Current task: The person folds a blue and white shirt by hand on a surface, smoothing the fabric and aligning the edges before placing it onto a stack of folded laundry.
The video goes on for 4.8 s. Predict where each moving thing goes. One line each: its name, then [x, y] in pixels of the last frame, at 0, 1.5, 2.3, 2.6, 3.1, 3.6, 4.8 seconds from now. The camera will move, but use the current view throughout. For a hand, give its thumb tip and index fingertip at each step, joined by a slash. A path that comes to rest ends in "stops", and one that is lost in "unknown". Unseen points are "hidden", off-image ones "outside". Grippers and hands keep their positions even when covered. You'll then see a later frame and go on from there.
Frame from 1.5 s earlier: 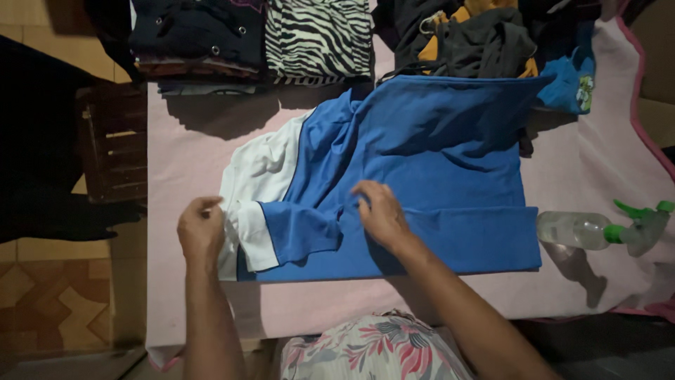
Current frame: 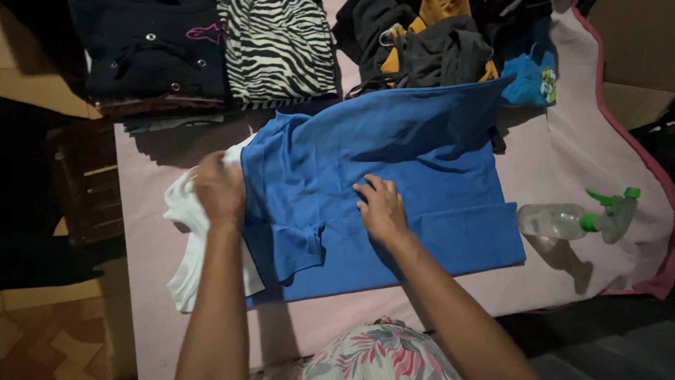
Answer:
blue and white shirt: [353, 201] [353, 201] [363, 230] [365, 232] [359, 233] [355, 233] [351, 231]
left hand: [232, 163]/[223, 152] [347, 133]/[346, 116] [326, 244]/[322, 226] [328, 252]/[326, 235] [319, 262]/[318, 254] [330, 268]/[329, 255] [368, 252]/[337, 222]
right hand: [359, 205]/[355, 187] [475, 103]/[477, 95] [509, 214]/[514, 206] [518, 222]/[521, 213] [522, 238]/[513, 229] [522, 240]/[520, 233] [456, 216]/[486, 190]

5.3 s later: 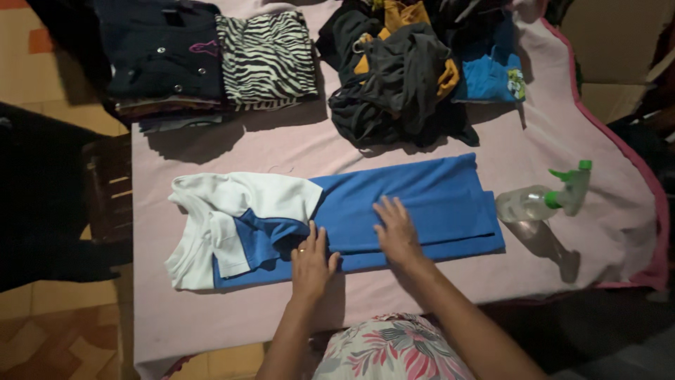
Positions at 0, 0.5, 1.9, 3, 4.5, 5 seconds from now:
left hand: [337, 256]/[320, 230] [246, 240]/[249, 231] [193, 226]/[189, 223] [177, 208]/[192, 218] [195, 294]/[189, 277] [211, 289]/[194, 281]
right hand: [376, 226]/[375, 204] [308, 200]/[320, 178] [324, 214]/[329, 187] [327, 215]/[333, 189] [300, 252]/[295, 244] [280, 296]/[267, 275]

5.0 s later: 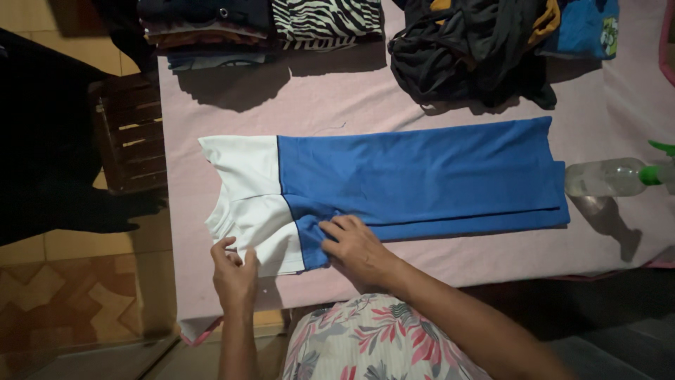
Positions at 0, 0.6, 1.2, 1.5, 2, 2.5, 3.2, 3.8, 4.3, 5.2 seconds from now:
left hand: [251, 252]/[232, 242] [241, 235]/[235, 232] [236, 198]/[234, 196] [213, 199]/[209, 198] [203, 163]/[206, 165] [211, 200]/[212, 194] [257, 173]/[251, 173] [202, 148]/[223, 160] [210, 153]/[216, 162] [313, 212]/[312, 203]
right hand: [332, 267]/[319, 244] [333, 219]/[333, 216] [346, 168]/[348, 162] [351, 157]/[355, 148] [336, 143]/[340, 136] [296, 162]/[293, 156] [301, 141]/[290, 133] [342, 144]/[339, 132] [351, 139]/[356, 128] [377, 220]/[378, 211]

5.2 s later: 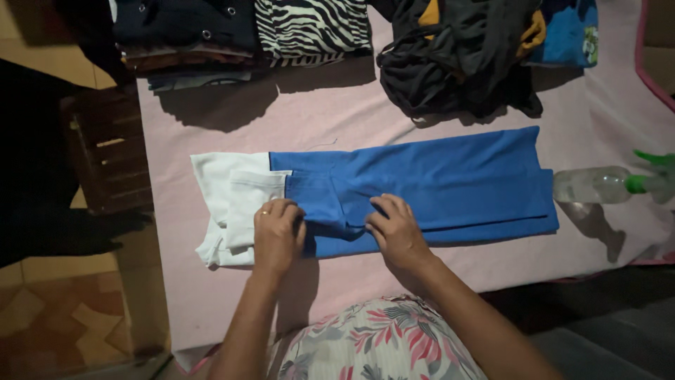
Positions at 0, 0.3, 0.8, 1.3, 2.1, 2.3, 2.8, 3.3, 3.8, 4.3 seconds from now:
blue and white shirt: [371, 201] [380, 201] [379, 203] [389, 203] [393, 204] [397, 204] [416, 205] [405, 201] [387, 202] [387, 202]
clear spray bottle with green trigger: [614, 185] [614, 185] [614, 185] [614, 185] [600, 195] [613, 188] [623, 184] stops
left hand: [303, 222]/[301, 212] [310, 232]/[306, 210] [340, 234]/[349, 213] [417, 243]/[422, 217] [526, 214]/[517, 200] [526, 210]/[521, 201] [535, 176]/[520, 177] [564, 172]/[556, 161] [554, 211]/[557, 199] [552, 199]/[543, 191]
right hand: [367, 228]/[368, 218] [392, 231]/[393, 223] [535, 209]/[555, 203] [549, 203]/[573, 199] [567, 209]/[612, 217] [586, 191]/[620, 190] [565, 206]/[565, 193] [560, 195]/[552, 171] [565, 190]/[559, 186] [553, 218]/[557, 224]

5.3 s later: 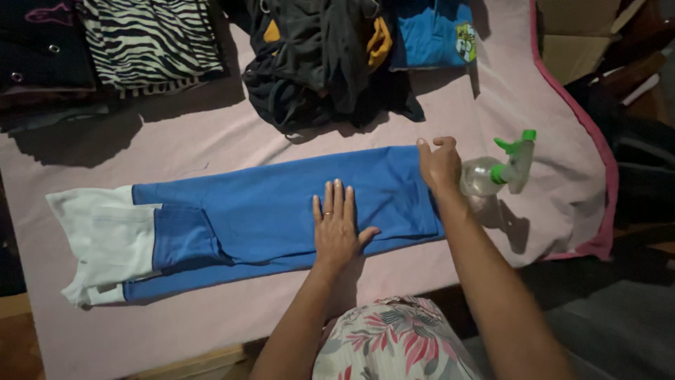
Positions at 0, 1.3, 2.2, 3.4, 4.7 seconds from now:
blue and white shirt: [253, 220] [251, 221] [251, 216] [254, 220] [244, 235]
left hand: [378, 231]/[347, 188] [268, 219]/[221, 205] [102, 261]/[94, 265] [121, 197]/[75, 185] [287, 224]/[296, 214]
right hand: [421, 142]/[439, 141] [383, 190]/[386, 167] [200, 251]/[188, 218] [329, 203]/[341, 178] [376, 217]/[383, 186]

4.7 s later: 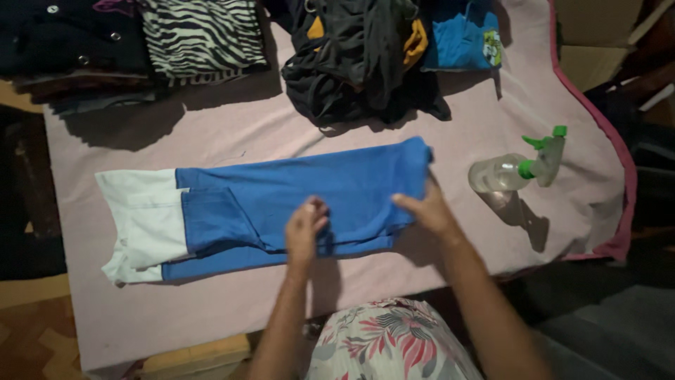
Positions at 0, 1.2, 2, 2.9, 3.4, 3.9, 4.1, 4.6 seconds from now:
blue and white shirt: [269, 213] [238, 216] [236, 213] [250, 215] [216, 211] [213, 209] [202, 212] [199, 214]
left hand: [308, 207]/[316, 200] [277, 218]/[255, 202] [355, 228]/[331, 197] [324, 215]/[328, 178] [168, 221]/[171, 209] [152, 215]/[155, 213] [148, 216]/[145, 215] [189, 203]/[155, 184]
right hand: [396, 196]/[401, 170] [353, 200]/[363, 196] [340, 192]/[347, 186] [365, 191]/[362, 184] [313, 203]/[313, 193] [260, 200]/[270, 180] [226, 206]/[230, 178] [232, 206]/[246, 173]

